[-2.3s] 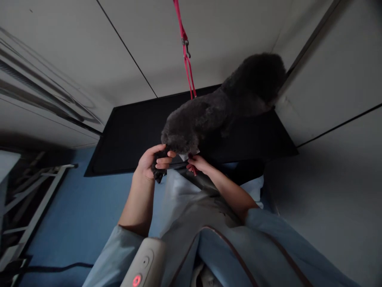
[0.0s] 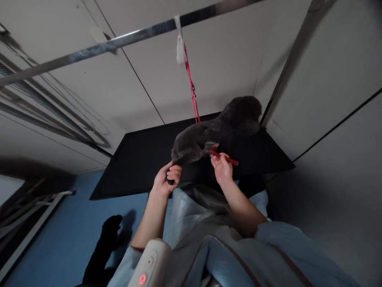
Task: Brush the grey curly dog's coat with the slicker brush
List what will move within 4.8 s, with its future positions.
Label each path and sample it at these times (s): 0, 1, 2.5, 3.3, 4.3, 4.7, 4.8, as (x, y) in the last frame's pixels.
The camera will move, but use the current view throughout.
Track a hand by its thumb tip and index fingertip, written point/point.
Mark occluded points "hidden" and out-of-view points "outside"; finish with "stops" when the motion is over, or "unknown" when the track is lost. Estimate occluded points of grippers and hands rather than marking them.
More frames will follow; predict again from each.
red-handled slicker brush: (217, 154) (217, 160) (203, 164) (236, 158) (200, 191) (206, 182) (209, 181)
grey curly dog: (214, 132) (216, 134) (216, 137) (217, 135) (215, 139) (220, 139) (221, 137)
left hand: (175, 164)/(170, 169) (178, 177)/(176, 179) (197, 188)/(195, 192) (195, 172)/(189, 165) (188, 136)/(190, 145) (202, 132)/(202, 139) (204, 129)/(204, 137)
right hand: (218, 157)/(219, 158) (223, 162)/(215, 166) (200, 163)/(202, 164) (234, 157)/(235, 159) (201, 191)/(201, 191) (204, 191)/(203, 189) (205, 193)/(204, 192)

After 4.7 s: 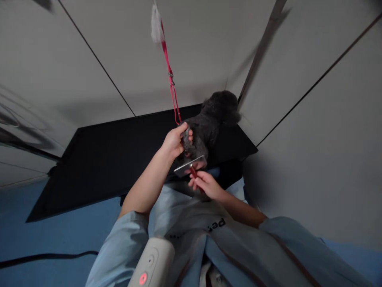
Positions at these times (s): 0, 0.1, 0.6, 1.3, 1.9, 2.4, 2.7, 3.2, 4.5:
red-handled slicker brush: (193, 170) (195, 169) (202, 163) (208, 163) (211, 153) (215, 161) (216, 161) (231, 157) (221, 165)
grey curly dog: (206, 126) (206, 124) (216, 116) (221, 114) (216, 111) (212, 113) stops
left hand: (188, 120)/(188, 128) (190, 117)/(190, 125) (209, 117)/(209, 122) (231, 116)/(232, 119) (216, 116)/(217, 118) (212, 115)/(210, 118) (215, 116)/(213, 120) (218, 117)/(215, 121) (222, 128)/(227, 131)
right hand: (192, 179)/(190, 178) (192, 180)/(191, 180) (196, 176)/(194, 176) (205, 163)/(203, 163) (209, 164)/(207, 164) (217, 165)/(215, 167) (219, 166)/(216, 167) (230, 164)/(228, 164) (224, 166)/(221, 169)

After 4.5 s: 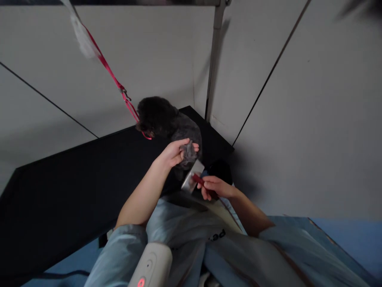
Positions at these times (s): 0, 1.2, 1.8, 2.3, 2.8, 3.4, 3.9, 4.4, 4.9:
red-handled slicker brush: (196, 179) (193, 182) (192, 183) (197, 174) (192, 183) (189, 182) (189, 178) (193, 175) (190, 190)
grey curly dog: (176, 128) (172, 127) (173, 126) (171, 126) (172, 128) (176, 129) (176, 128) (171, 126) (164, 131)
left hand: (188, 140)/(193, 143) (208, 150)/(206, 157) (208, 156)/(201, 160) (206, 160)/(196, 164) (201, 159)/(191, 165) (213, 139)/(216, 148) (209, 137)/(214, 144) (184, 156)/(184, 163) (187, 164)/(191, 165)
right hand: (199, 180)/(197, 183) (187, 186)/(189, 189) (186, 190)/(189, 194) (188, 191)/(190, 193) (187, 191)/(189, 192) (186, 180)/(185, 182) (185, 175)/(185, 179) (188, 185)/(190, 188) (188, 191)/(190, 193)

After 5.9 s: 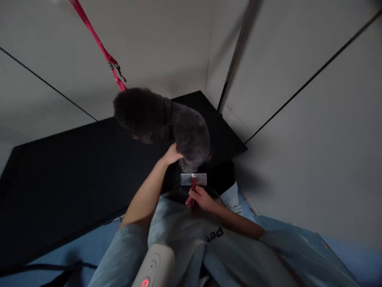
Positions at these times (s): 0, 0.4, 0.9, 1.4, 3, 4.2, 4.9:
red-handled slicker brush: (193, 184) (193, 186) (203, 180) (200, 210) (196, 158) (167, 154) (153, 171)
grey curly dog: (169, 124) (169, 121) (165, 120) (164, 123) (178, 117) (147, 135) (127, 145)
left hand: (189, 153)/(187, 142) (197, 153)/(198, 148) (192, 149)/(200, 158) (185, 152)/(196, 158) (175, 141)/(171, 130) (132, 152)/(140, 155) (105, 177)/(112, 177)
right hand: (187, 183)/(189, 187) (188, 193)/(190, 196) (194, 196)/(196, 198) (203, 212)/(201, 215) (190, 163)/(190, 161) (168, 165)/(170, 169) (155, 177)/(156, 182)

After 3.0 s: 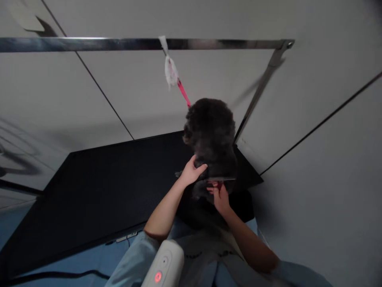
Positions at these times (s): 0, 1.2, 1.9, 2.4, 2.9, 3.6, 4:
red-handled slicker brush: (219, 183) (195, 176) (183, 189) (177, 188) (179, 201) (173, 220) (174, 217)
grey curly dog: (210, 147) (189, 158) (176, 164) (174, 167) (176, 179) (174, 185) (176, 186)
left hand: (207, 165)/(202, 156) (176, 169)/(182, 172) (157, 185)/(163, 186) (154, 199)/(160, 197) (157, 208)/(157, 210) (149, 217)/(149, 215) (148, 218)/(150, 216)
right hand: (214, 186)/(212, 185) (195, 185)/(195, 189) (184, 194)/(184, 199) (176, 202)/(175, 204) (177, 209)/(176, 212) (172, 223)/(173, 230) (173, 220)/(173, 224)

